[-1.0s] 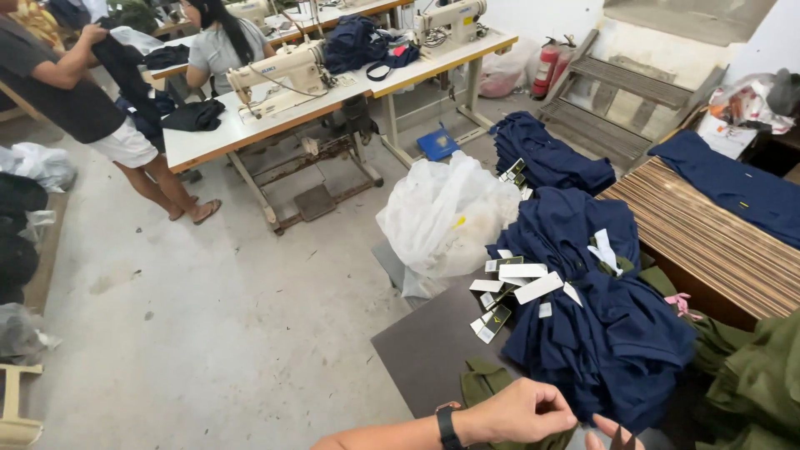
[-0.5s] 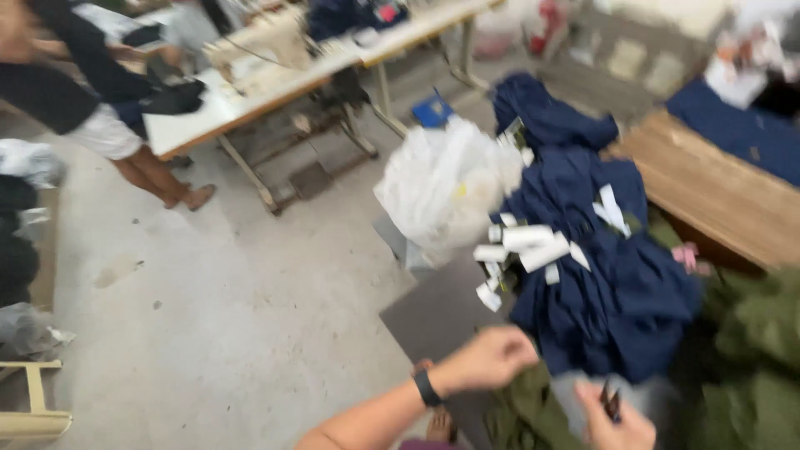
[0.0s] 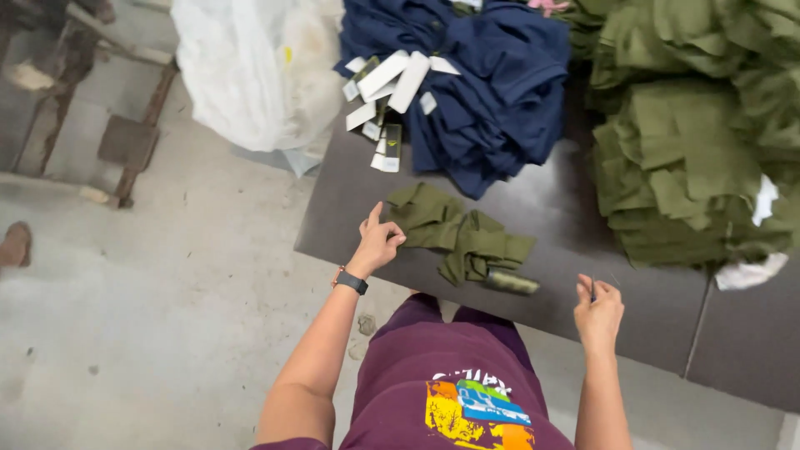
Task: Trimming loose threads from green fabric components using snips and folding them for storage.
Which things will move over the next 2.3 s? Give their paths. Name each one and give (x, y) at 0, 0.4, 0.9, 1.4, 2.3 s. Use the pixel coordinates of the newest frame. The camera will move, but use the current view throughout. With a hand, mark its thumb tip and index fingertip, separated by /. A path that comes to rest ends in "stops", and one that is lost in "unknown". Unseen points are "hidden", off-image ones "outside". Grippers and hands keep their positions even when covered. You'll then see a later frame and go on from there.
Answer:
small bunch of green fabric pieces: (460, 233) (441, 231) (462, 219) (449, 199) (446, 204)
thread snips: (592, 290) (594, 278) (595, 265) (576, 247) (585, 244)
left hand: (404, 237)/(405, 239) (407, 223)/(403, 228) (473, 243)/(470, 244) (448, 208)/(444, 211) (452, 228)/(447, 231)
right hand: (581, 284)/(585, 278) (509, 280)/(504, 263) (596, 261)/(599, 260) (586, 254)/(592, 253) (590, 255)/(593, 247)

